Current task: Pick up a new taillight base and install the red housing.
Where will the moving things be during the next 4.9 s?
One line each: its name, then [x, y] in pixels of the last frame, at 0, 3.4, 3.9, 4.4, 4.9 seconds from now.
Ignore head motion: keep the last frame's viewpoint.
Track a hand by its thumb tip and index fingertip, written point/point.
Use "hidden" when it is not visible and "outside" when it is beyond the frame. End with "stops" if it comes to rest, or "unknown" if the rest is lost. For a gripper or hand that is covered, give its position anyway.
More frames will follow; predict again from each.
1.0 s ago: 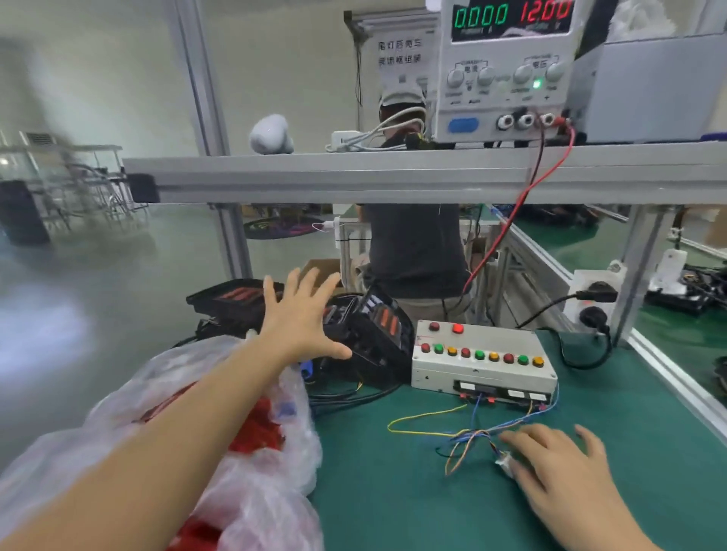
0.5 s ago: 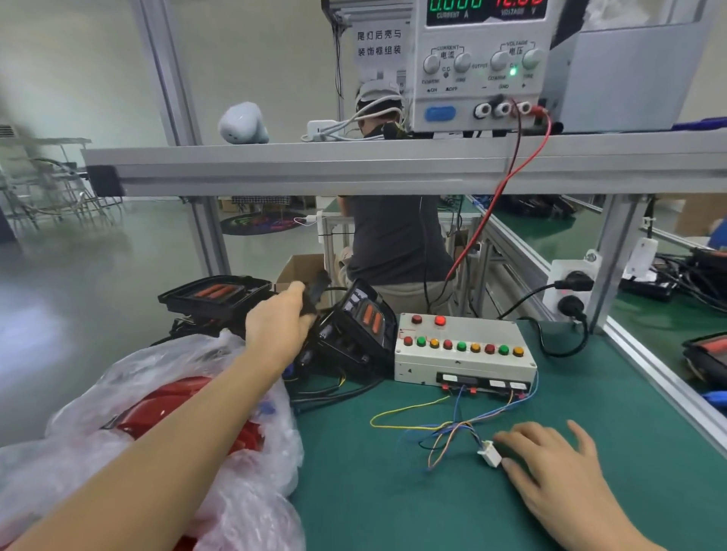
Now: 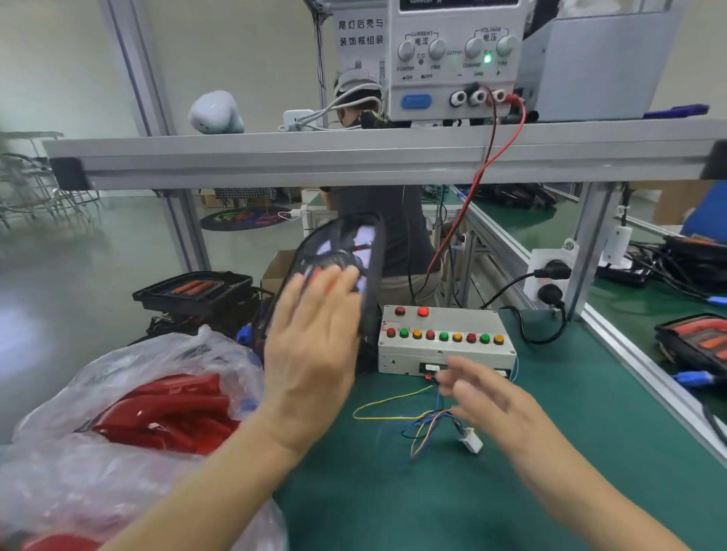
black taillight base with cable: [332, 278] [539, 457] [553, 459] [545, 463] [543, 458]
curved red housing piece: hidden [423, 344] [567, 372] [566, 418] [560, 412]
left hand: [341, 319]/[348, 294] [387, 243]/[419, 239] [504, 323]/[514, 331] [466, 403]/[478, 393] [534, 371]/[519, 376]
right hand: [452, 392]/[442, 362] [553, 403]/[536, 402] [607, 422]/[576, 387] [592, 455]/[581, 402] [569, 459]/[570, 396]

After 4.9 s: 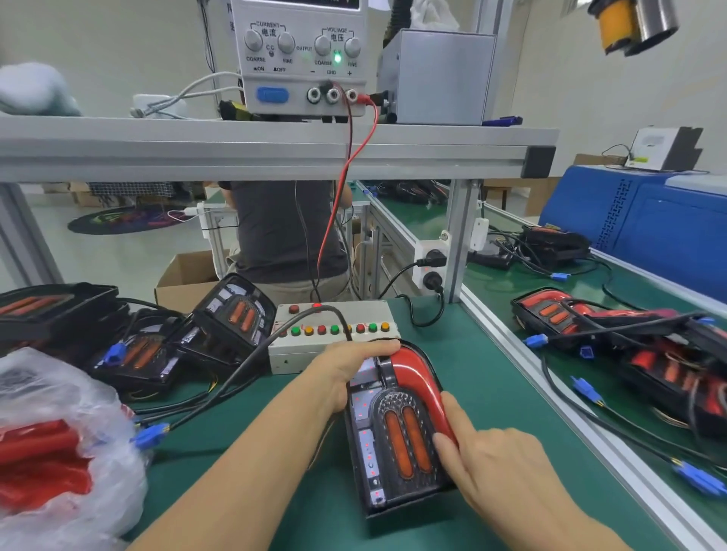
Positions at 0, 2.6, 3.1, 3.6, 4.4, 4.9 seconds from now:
black taillight base with cable: [402, 432] hidden hidden hidden [403, 421] [404, 415]
curved red housing piece: [427, 386] hidden hidden hidden [405, 379] [425, 389]
curved red housing piece: hidden hidden hidden hidden [416, 368] [370, 402]

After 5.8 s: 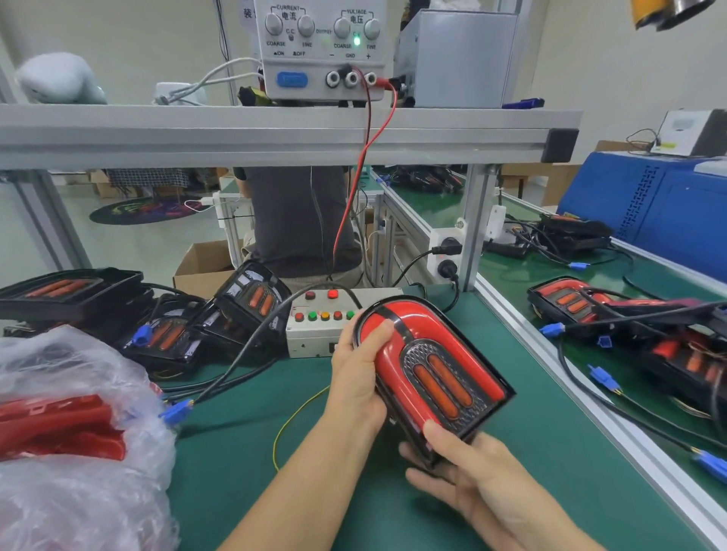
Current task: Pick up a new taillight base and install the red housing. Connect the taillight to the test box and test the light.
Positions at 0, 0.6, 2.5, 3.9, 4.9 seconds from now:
black taillight base with cable: [432, 378] [440, 387] hidden hidden [459, 364]
curved red housing piece: [458, 349] [465, 359] hidden hidden [479, 355]
curved red housing piece: [398, 379] [401, 390] hidden hidden [424, 363]
left hand: [402, 327]/[385, 315] [391, 333]/[393, 329] unknown
right hand: [419, 444]/[404, 422] [421, 474]/[405, 438] unknown

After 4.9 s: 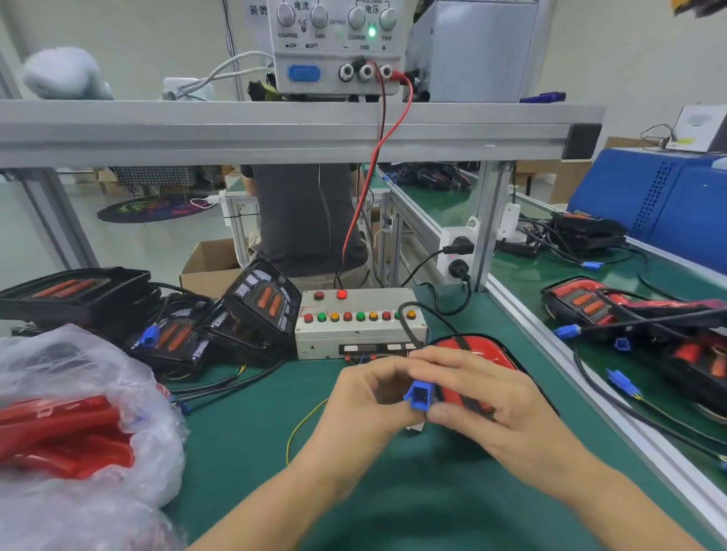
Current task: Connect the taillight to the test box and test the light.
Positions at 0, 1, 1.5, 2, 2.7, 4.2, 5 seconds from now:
black taillight base with cable: [483, 361] [483, 361] [483, 361] [483, 361] [483, 361] [488, 370] [499, 369]
curved red housing piece: [498, 353] [498, 353] [498, 353] [498, 353] [498, 353] [516, 360] [526, 359]
curved red housing piece: [449, 347] [449, 347] [449, 347] [449, 347] [449, 347] [451, 366] [458, 360]
white test connector with colored wires: [416, 426] [398, 371] [390, 378] [367, 405] [347, 375] hidden [352, 394]
left hand: [440, 412]/[449, 379] [389, 369]/[390, 381] [379, 380]/[382, 389] [363, 406]/[365, 414] [334, 375]/[348, 376] [380, 351]/[388, 342] [309, 341]/[309, 308]
right hand: [430, 403]/[407, 364] [424, 373]/[449, 385] [420, 392]/[433, 394] [391, 413]/[394, 409] [555, 365]/[555, 359] [527, 361]/[491, 369] [539, 364]/[494, 370]

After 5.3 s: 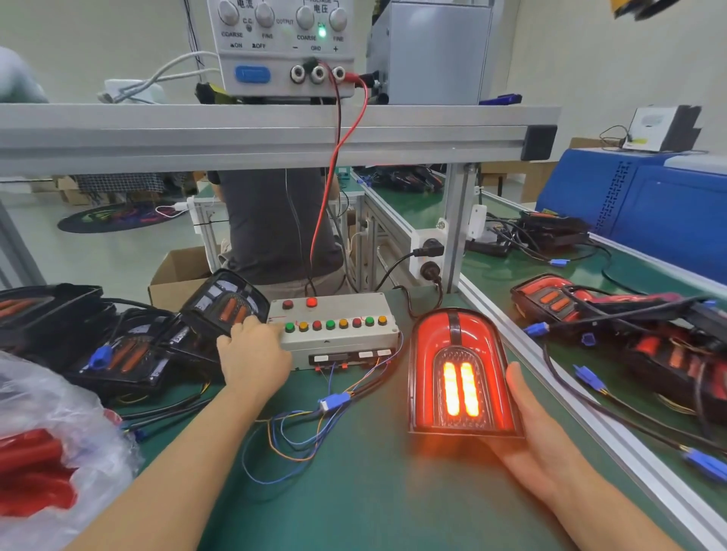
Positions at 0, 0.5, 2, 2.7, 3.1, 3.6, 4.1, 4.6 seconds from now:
black taillight base with cable: [461, 375] [459, 377] [461, 379] [461, 380] [463, 378] [473, 389] [472, 401] [491, 393]
curved red housing piece: [492, 362] [489, 363] [490, 365] [490, 367] [492, 365] [503, 375] [499, 384] [504, 385]
curved red housing piece: [425, 365] [423, 367] [425, 366] [425, 367] [426, 365] [434, 377] [432, 399] [452, 357]
white test connector with colored wires: [323, 406] [323, 406] hidden hidden hidden hidden [331, 401] [342, 384]
left hand: [268, 344]/[275, 320] [288, 347]/[282, 319] [374, 366]/[369, 314] [370, 358]/[370, 310] [366, 352]/[372, 311] [365, 352]/[372, 311] [342, 405]/[341, 386] [336, 391]/[342, 383]
right hand: [507, 365]/[465, 372] [502, 367]/[461, 375] [504, 368]/[465, 375] [505, 365]/[463, 373] [506, 364]/[466, 373] [511, 370]/[474, 380] [495, 364]/[494, 371] [361, 389]/[353, 347]

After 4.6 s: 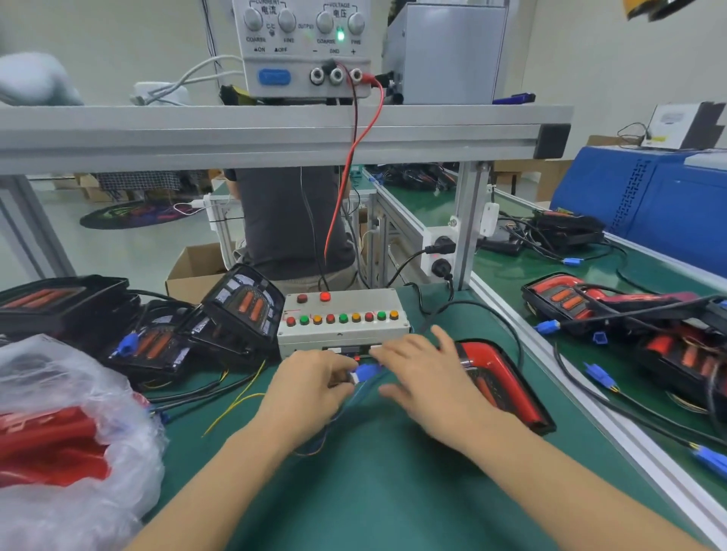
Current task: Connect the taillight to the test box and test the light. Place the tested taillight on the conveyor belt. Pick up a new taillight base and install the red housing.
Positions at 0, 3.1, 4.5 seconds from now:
white test connector with colored wires: [353, 376] [323, 386] [323, 386]

